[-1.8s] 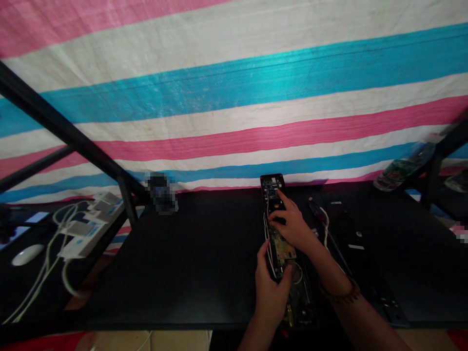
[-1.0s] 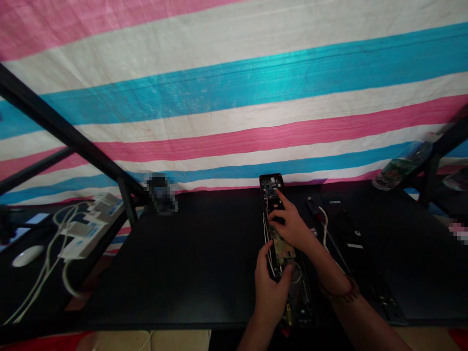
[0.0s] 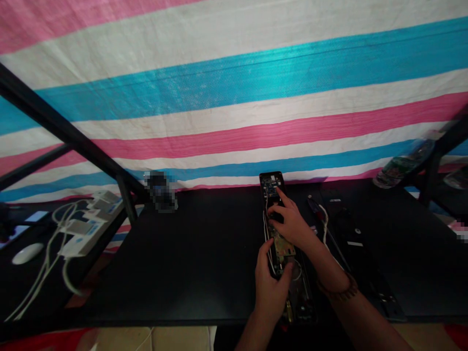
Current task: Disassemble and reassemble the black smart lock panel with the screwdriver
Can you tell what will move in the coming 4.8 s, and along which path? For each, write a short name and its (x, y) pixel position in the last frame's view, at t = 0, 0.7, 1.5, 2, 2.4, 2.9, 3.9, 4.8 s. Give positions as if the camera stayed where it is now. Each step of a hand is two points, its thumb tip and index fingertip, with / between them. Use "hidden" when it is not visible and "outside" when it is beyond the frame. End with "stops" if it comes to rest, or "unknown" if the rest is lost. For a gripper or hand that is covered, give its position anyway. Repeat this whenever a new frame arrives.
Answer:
right hand: (273, 221)/(268, 217) (272, 220)/(270, 219) (269, 200)/(257, 200) (269, 193)/(263, 194) (266, 196)/(262, 197) (265, 195)/(262, 197) (267, 197)/(261, 198) (266, 197)/(263, 201)

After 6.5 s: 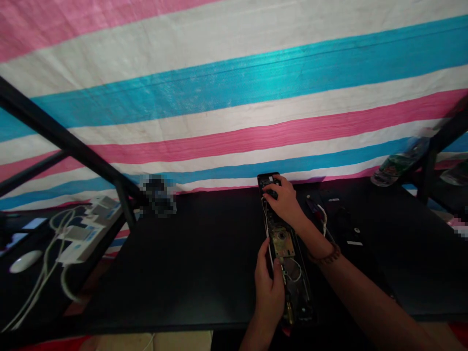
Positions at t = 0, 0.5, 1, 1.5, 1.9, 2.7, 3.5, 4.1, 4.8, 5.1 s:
white wrapped connector cable: (325, 230) (325, 230) (325, 230) (325, 230) (325, 230) (327, 255) (328, 257) (317, 250) (314, 244) (314, 244)
left hand: (273, 258)/(268, 241) (280, 261)/(286, 253) (283, 263)/(289, 251) (258, 261)/(260, 250) (254, 252)/(252, 243) (279, 258)/(268, 236) (280, 260)/(268, 235) stops
right hand: (265, 194)/(262, 191) (266, 195)/(264, 191) (266, 197)/(263, 189) (288, 207)/(284, 200) (342, 234)/(338, 230) (302, 190)/(301, 190) (277, 192)/(277, 195) (278, 189)/(278, 192) (277, 190)/(277, 194) (277, 192)/(278, 196)

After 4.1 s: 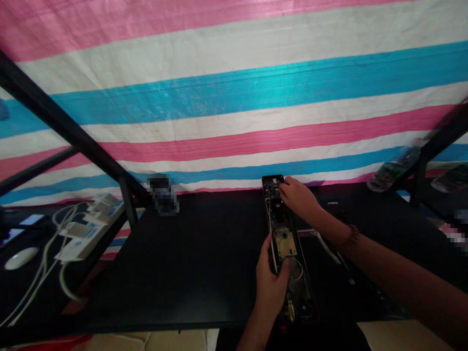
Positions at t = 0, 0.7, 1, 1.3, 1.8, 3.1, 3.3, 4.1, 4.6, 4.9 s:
white wrapped connector cable: (323, 244) (321, 240) (320, 240) (321, 242) (324, 246) (324, 242) (323, 239) (322, 239) (319, 235) (317, 234)

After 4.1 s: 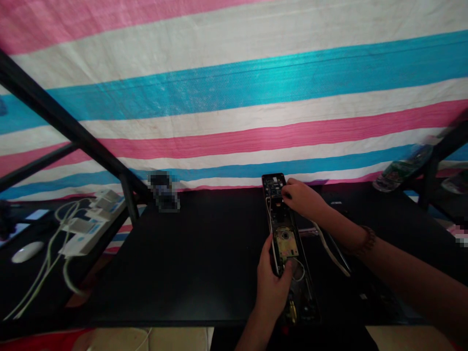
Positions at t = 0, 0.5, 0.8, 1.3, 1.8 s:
white wrapped connector cable: (325, 242) (322, 238) (320, 236) (321, 237) (326, 252)
right hand: (284, 195)/(285, 201) (285, 196)/(282, 196) (285, 197)/(283, 198) (284, 195)/(283, 198) (293, 209)/(291, 194)

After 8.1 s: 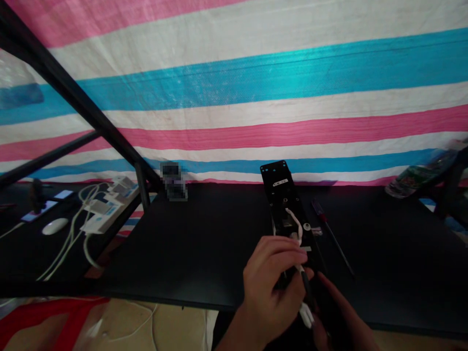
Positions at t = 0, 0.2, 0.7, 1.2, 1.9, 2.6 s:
black smart lock panel body: (290, 234) (290, 234) (291, 244) (289, 242) stops
left hand: (308, 269)/(313, 263) (314, 304)/(321, 294) (289, 249)/(278, 227) (288, 249)/(273, 226) (287, 247)/(279, 227) (282, 241)/(271, 224)
right hand: (315, 310)/(315, 278) (309, 291)/(317, 261) (302, 283)/(320, 255) (298, 285)/(313, 259) (294, 283)/(299, 250) (298, 253)/(292, 249)

